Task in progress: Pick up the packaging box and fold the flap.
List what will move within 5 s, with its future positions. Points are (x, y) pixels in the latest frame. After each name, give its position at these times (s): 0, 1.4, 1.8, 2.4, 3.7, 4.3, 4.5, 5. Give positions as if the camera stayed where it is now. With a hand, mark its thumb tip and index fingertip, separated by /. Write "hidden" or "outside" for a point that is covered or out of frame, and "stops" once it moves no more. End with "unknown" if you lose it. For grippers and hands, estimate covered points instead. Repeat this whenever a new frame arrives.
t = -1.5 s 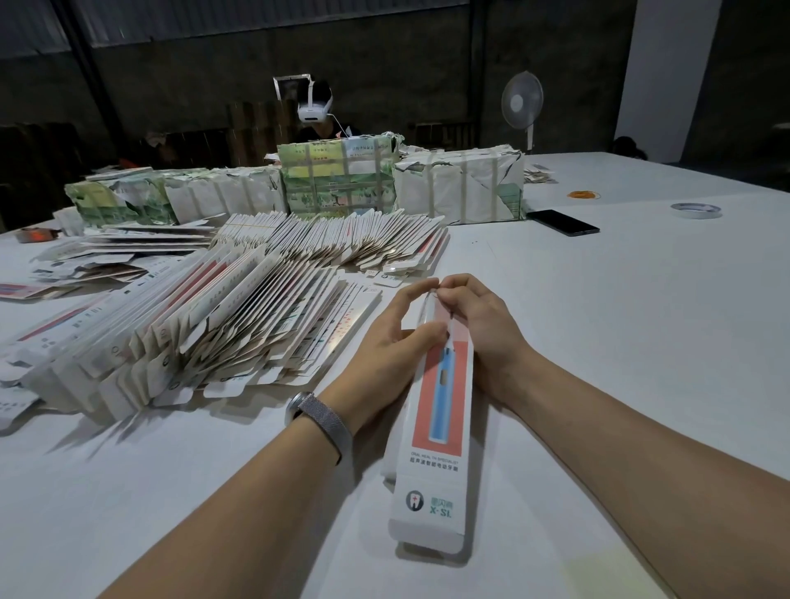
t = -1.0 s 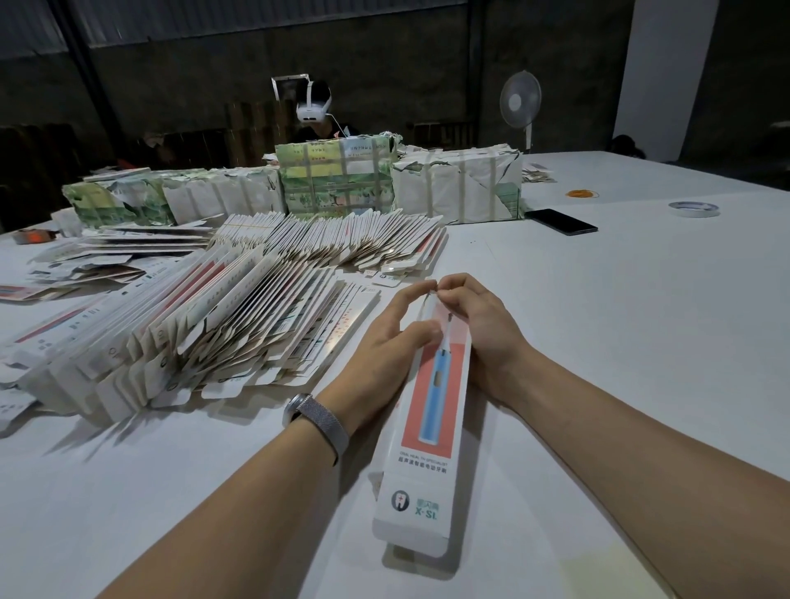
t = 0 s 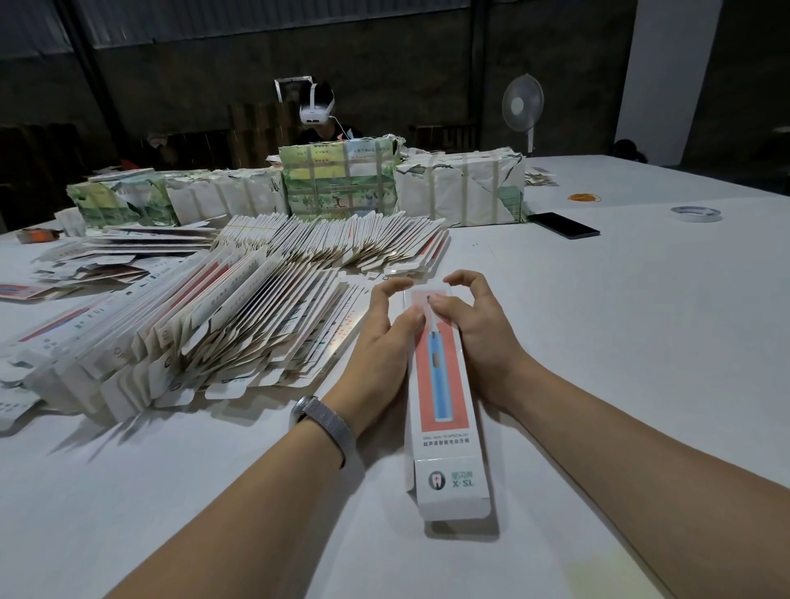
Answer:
white and pink toothbrush box: (443, 390) (517, 381) outside outside hidden hidden hidden hidden
white and pink toothbrush box: hidden hidden hidden hidden hidden hidden (364, 310) (434, 327)
right hand: (430, 296)/(441, 286) (462, 322)/(455, 271) outside outside (407, 329)/(399, 332) (405, 328)/(395, 330) (413, 321)/(405, 318) (438, 294)/(472, 253)

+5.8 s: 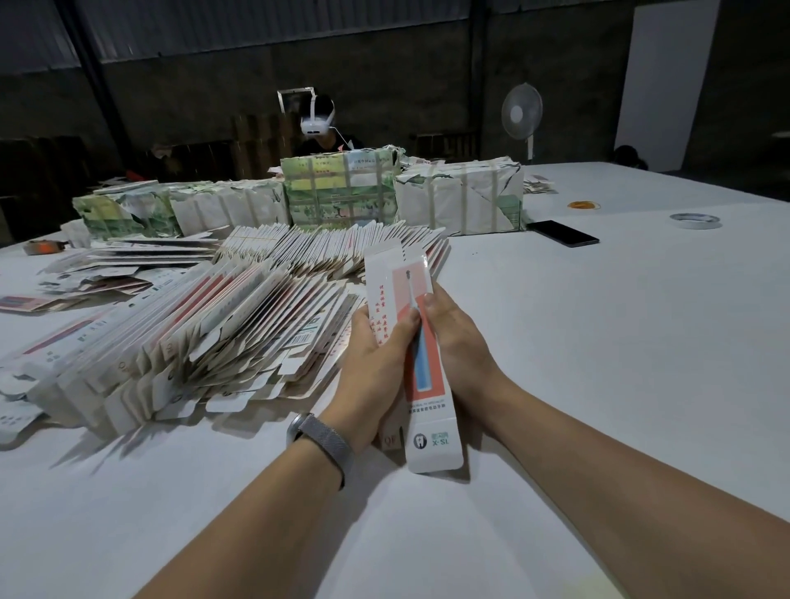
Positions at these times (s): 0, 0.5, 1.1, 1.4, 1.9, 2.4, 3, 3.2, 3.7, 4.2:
white and pink toothbrush box: (413, 356) (418, 358) (423, 365) (427, 367) (419, 363) (422, 367) (413, 375) (416, 377) (426, 397) (427, 396)
left hand: (416, 306)/(397, 305) (405, 302)/(401, 311) (408, 307)/(434, 323) (409, 310)/(429, 329) (404, 305)/(427, 336) (406, 306)/(422, 323) (384, 296)/(389, 276) (391, 301)/(392, 276) (402, 317)/(411, 293) (407, 319)/(416, 300)
right hand: (419, 295)/(399, 279) (412, 294)/(401, 266) (420, 301)/(433, 272) (426, 305)/(433, 274) (424, 301)/(442, 268) (426, 303)/(437, 269) (417, 310)/(413, 276) (418, 311)/(414, 275) (428, 301)/(429, 295) (436, 307)/(439, 288)

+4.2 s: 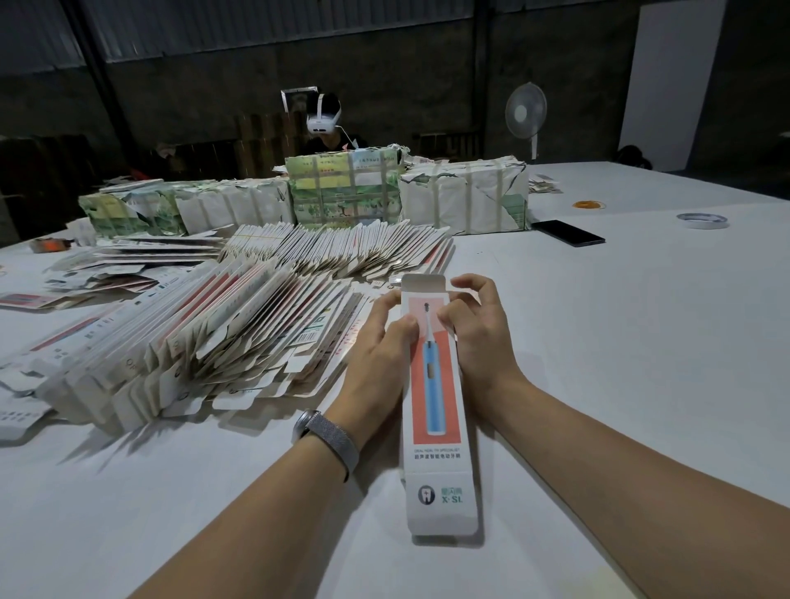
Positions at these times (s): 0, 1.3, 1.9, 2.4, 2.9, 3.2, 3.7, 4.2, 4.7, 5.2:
white and pink toothbrush box: (433, 395) (444, 401) (444, 410) (443, 412) (444, 410) (439, 413) (436, 417) (439, 419) (435, 424) (431, 423)
left hand: (414, 317)/(423, 299) (428, 319)/(422, 299) (429, 325)/(431, 304) (428, 327)/(428, 304) (436, 333)/(431, 299) (437, 334)/(434, 294) (438, 337)/(436, 297) (438, 341)/(435, 303) (441, 345)/(442, 297) (437, 343)/(430, 312)
right hand: (443, 306)/(445, 287) (444, 298)/(441, 303) (438, 302)/(431, 314) (435, 304)/(425, 311) (437, 299)/(424, 304) (442, 302)/(429, 307) stops

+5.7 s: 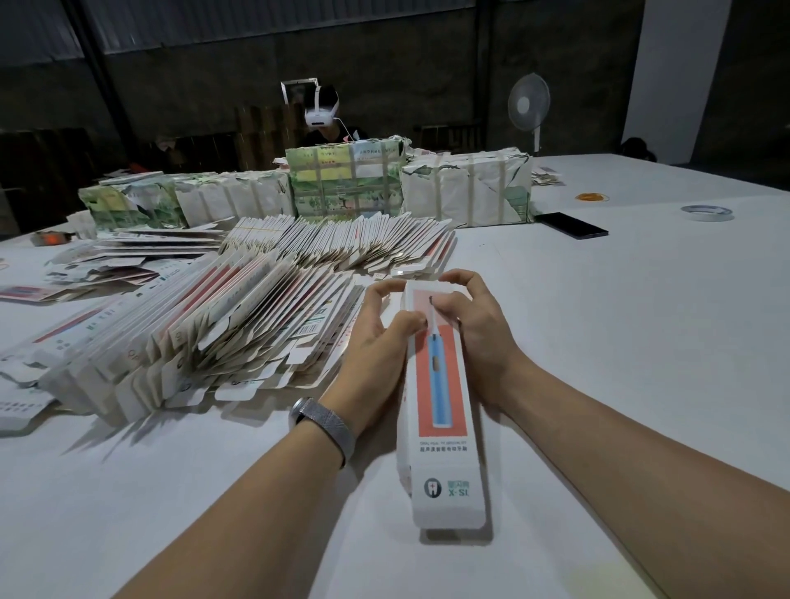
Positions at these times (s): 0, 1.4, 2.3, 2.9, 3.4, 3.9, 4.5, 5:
white and pink toothbrush box: (439, 393) (445, 388) (447, 381) (554, 368) outside outside hidden hidden
left hand: (422, 319)/(415, 293) (421, 316)/(414, 289) (420, 305)/(406, 287) (422, 292)/(417, 281) (423, 309)/(444, 316) (425, 308)/(446, 323) (420, 340)/(436, 327) (330, 331)/(330, 309)
right hand: (431, 297)/(435, 285) (430, 290)/(440, 289) (426, 292)/(431, 285) (499, 324)/(485, 268) outside outside (450, 340)/(444, 326) (446, 347)/(438, 340)

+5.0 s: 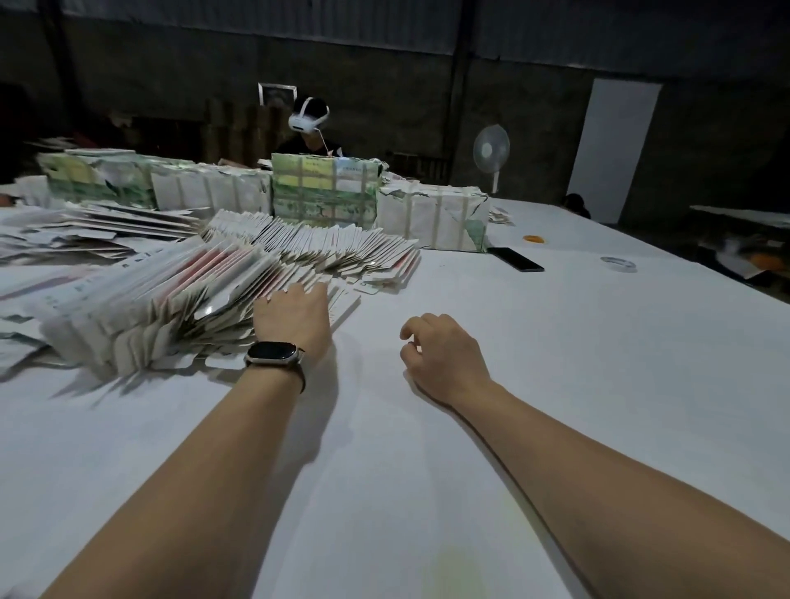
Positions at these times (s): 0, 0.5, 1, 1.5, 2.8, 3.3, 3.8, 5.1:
white and pink toothbrush box: hidden hidden hidden (441, 316) (424, 348) (422, 351) (430, 364) (422, 384)
left hand: (311, 318)/(312, 299) (306, 311)/(319, 305) (333, 289)/(357, 273) (414, 326)/(420, 290) (440, 312)/(402, 292) (419, 304)/(412, 298) (428, 311)/(435, 321) (413, 308)/(418, 300)
right hand: (410, 341)/(403, 335) (410, 342)/(401, 335) (408, 343)/(400, 333) (447, 292)/(445, 287) (439, 306)/(436, 293) (423, 301)/(423, 290) (439, 305)/(437, 279) (434, 313)/(427, 306)

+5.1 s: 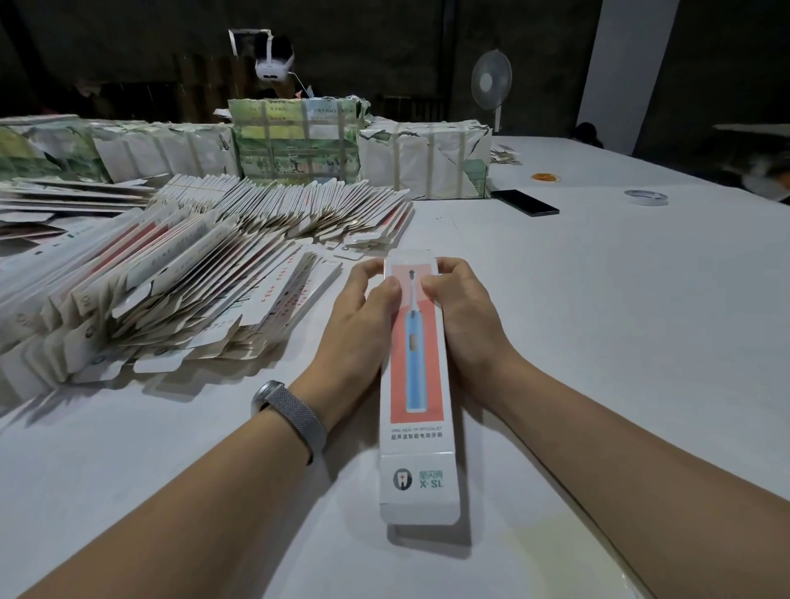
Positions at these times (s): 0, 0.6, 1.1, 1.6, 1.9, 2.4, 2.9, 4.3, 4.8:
white and pink toothbrush box: (415, 373) (422, 376) (421, 376) (419, 377) (421, 383) (418, 396) (416, 397) (399, 387) (411, 382)
left hand: (395, 278)/(403, 266) (393, 280)/(391, 268) (396, 285)/(398, 275) (403, 286)/(400, 277) (406, 289)/(405, 282) (416, 297)/(416, 290) (423, 301)/(422, 291) (410, 292)/(405, 270) (399, 285)/(394, 267)
right hand: (423, 282)/(416, 272) (422, 283)/(440, 255) (422, 284)/(420, 261) (424, 285)/(409, 273) (424, 282)/(408, 276) (421, 284)/(416, 293) (425, 279)/(418, 293) (427, 269)/(428, 264) (424, 271)/(432, 274)

